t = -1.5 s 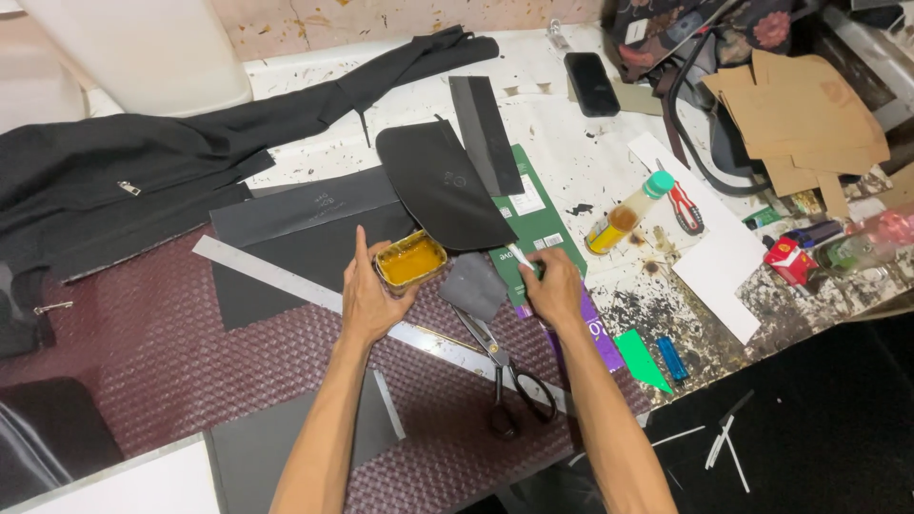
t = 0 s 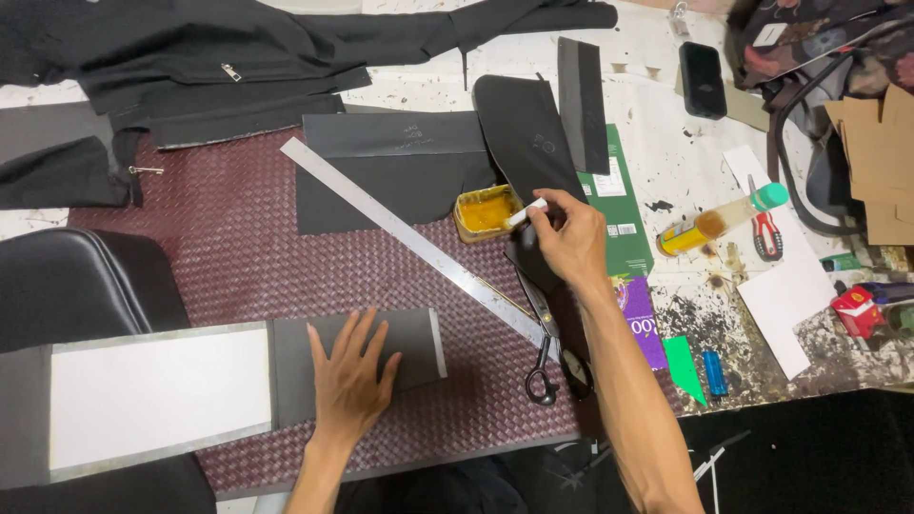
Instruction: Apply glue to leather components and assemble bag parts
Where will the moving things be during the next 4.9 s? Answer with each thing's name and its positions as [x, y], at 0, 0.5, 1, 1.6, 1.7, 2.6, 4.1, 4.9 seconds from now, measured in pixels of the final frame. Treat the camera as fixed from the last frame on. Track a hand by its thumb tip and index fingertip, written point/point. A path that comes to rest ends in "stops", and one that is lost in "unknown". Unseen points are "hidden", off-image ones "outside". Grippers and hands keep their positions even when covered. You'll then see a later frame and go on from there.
white-handled glue brush: [524, 213] [517, 281] [438, 314] [439, 368] [437, 363] [432, 330] stops
long dark gray panel with white center: [160, 397] [145, 411] [141, 408] [141, 403] [143, 402] stops
left hand: [398, 354]/[385, 324] [396, 357]/[382, 329] [393, 354]/[381, 327] [392, 354]/[379, 326] [392, 354]/[379, 327] [391, 354]/[379, 326] [393, 356]/[395, 333] [390, 357]/[412, 348]
right hand: [533, 209]/[532, 196] [536, 274]/[529, 255] [445, 313]/[447, 304] [441, 370]/[447, 361] [441, 363]/[447, 354] [432, 329]/[442, 320] [431, 335]/[443, 328] [427, 339]/[441, 334]

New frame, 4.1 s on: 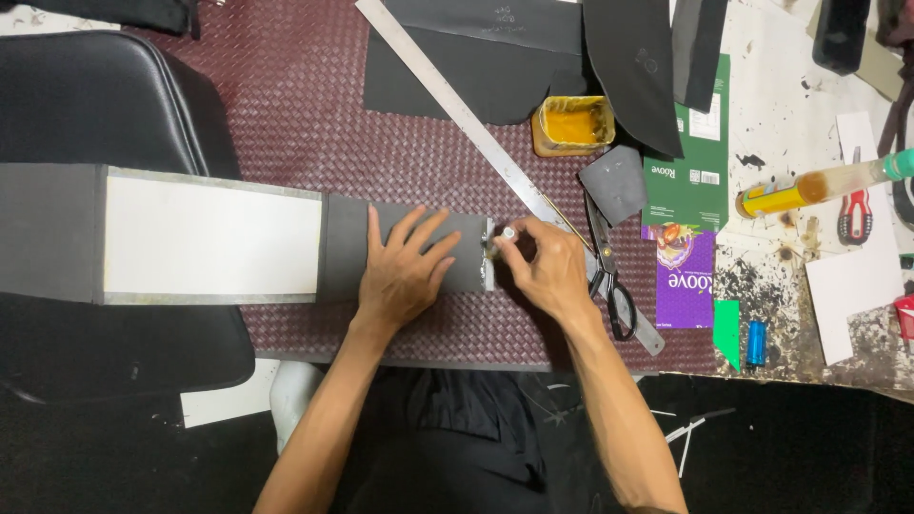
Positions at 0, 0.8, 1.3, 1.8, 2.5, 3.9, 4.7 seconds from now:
white-handled glue brush: [501, 236] [497, 234] [521, 289] [696, 275] [559, 323] [523, 373] [782, 316]
long dark gray panel with white center: [213, 237] [212, 236] [212, 235] [210, 242] [184, 258] [162, 260] [162, 260]
left hand: [452, 255]/[458, 233] [449, 256]/[472, 252] [442, 256]/[473, 252] [465, 278]/[452, 215] [444, 259]/[436, 251] [422, 251]/[402, 262] [424, 252]/[404, 269]
right hand: [499, 241]/[512, 236] [493, 245]/[507, 243] [526, 275]/[528, 272] [728, 277]/[711, 280] [582, 297]/[569, 305] [511, 335]/[516, 338] [787, 319]/[799, 319]

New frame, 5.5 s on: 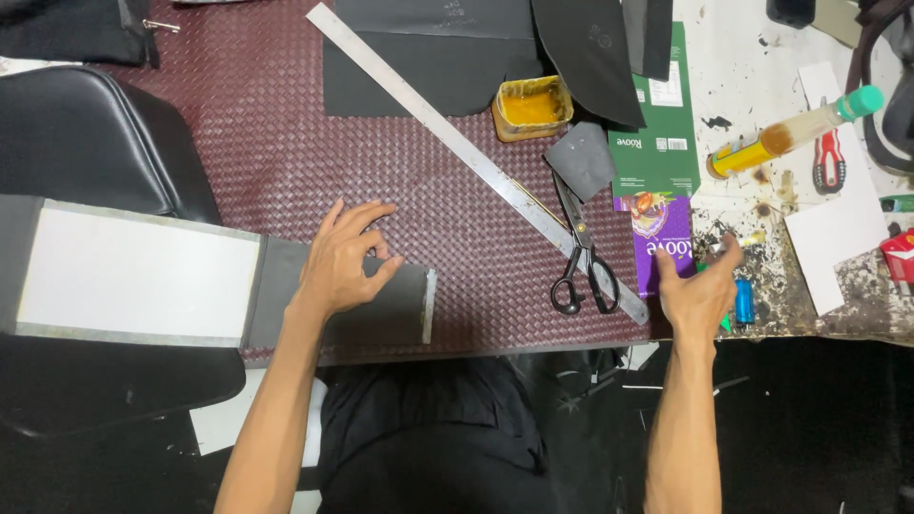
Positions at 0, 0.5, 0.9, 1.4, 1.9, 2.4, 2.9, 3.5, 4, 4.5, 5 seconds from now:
white-handled glue brush: [744, 241] [749, 255] [781, 253] outside outside [452, 278] [462, 185] [389, 130] [383, 129] [405, 165] [447, 184]
long dark gray panel with white center: [140, 276] [140, 276] [140, 276] [164, 271] [131, 288] [129, 280] [159, 286] stops
flattened green and purple carton with white back: [656, 164] [656, 164] [659, 168] [760, 137] [794, 138] [395, 213] [390, 223] stops
left hand: [401, 262]/[377, 262] [400, 265]/[378, 264] [401, 261]/[380, 262] [382, 151]/[364, 148] [325, 141]/[329, 151] [318, 99]/[313, 109] [372, 166]/[355, 152] stops
right hand: [661, 256]/[728, 237] [651, 270]/[732, 248] [680, 268]/[768, 248] [908, 189]/outside [865, 206]/outside [409, 380]/[437, 298] [465, 185]/[470, 168] [389, 130]/[385, 119] [383, 129]/[381, 119] [405, 166]/[401, 154] [440, 169]/[435, 162]

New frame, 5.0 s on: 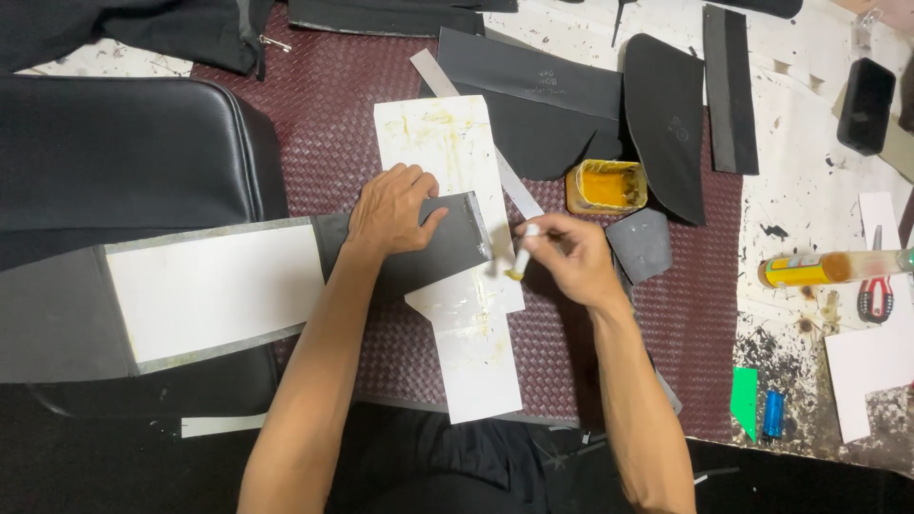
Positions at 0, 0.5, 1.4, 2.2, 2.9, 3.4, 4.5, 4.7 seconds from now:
white-handled glue brush: [523, 256] [498, 228] [496, 246] [662, 235] [682, 223] [619, 187] [601, 242] [521, 245]
right hand: [520, 241]/[515, 232] [506, 217]/[515, 222] [498, 238]/[509, 244] [686, 236]/[687, 236] [683, 237]/[697, 233] [625, 192]/[629, 188] [618, 243]/[618, 236] [531, 252]/[528, 242]

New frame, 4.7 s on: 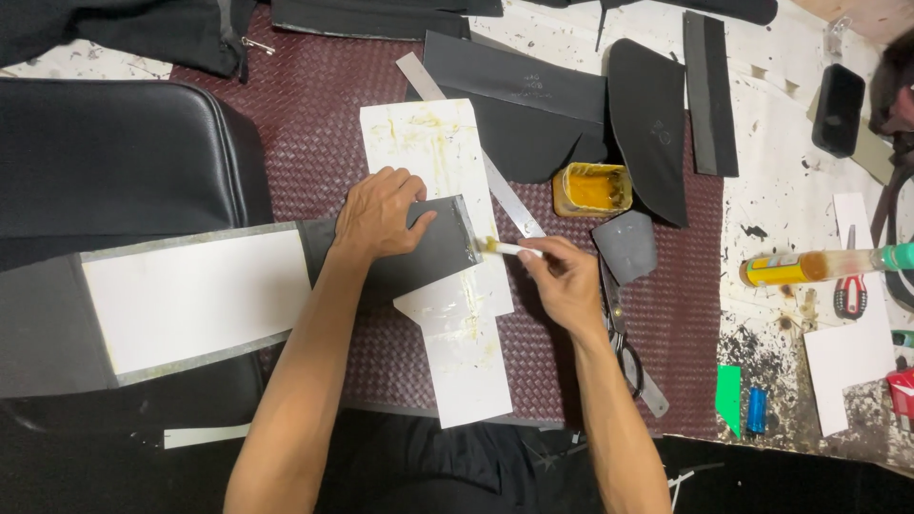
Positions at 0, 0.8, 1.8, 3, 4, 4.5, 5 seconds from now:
white-handled glue brush: [510, 248] [482, 240] [508, 285] [622, 208] [483, 207] [485, 221] [476, 197]
right hand: [520, 255]/[517, 245] [493, 246]/[488, 238] [515, 286]/[509, 278] [635, 217]/[640, 210] [492, 211]/[488, 204] [496, 222]/[489, 216] [488, 199]/[483, 195]

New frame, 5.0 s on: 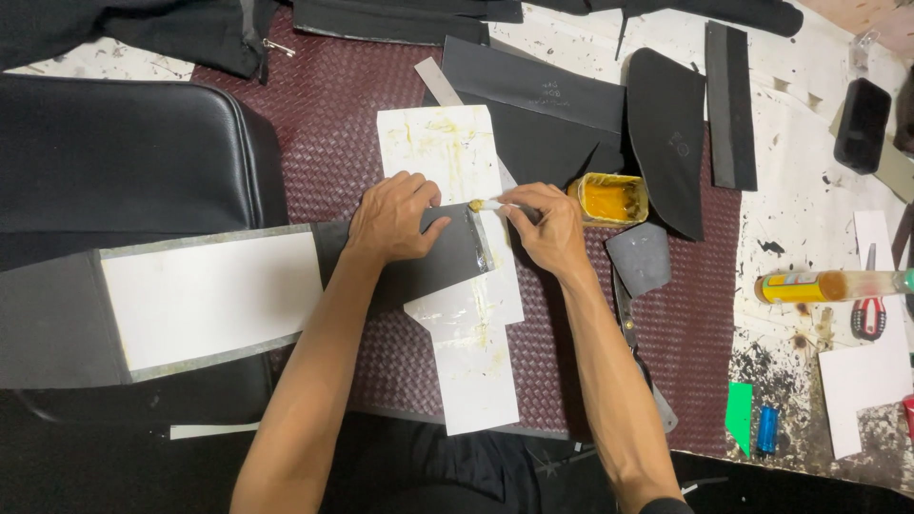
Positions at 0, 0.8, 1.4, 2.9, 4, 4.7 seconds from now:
white-handled glue brush: [491, 204] [616, 198] [644, 217] [494, 221] [645, 216] [504, 247]
right hand: [503, 207]/[499, 203] [629, 205]/[629, 198] [656, 229]/[659, 219] [505, 225]/[499, 218] [656, 226]/[660, 215] [514, 250]/[510, 243]

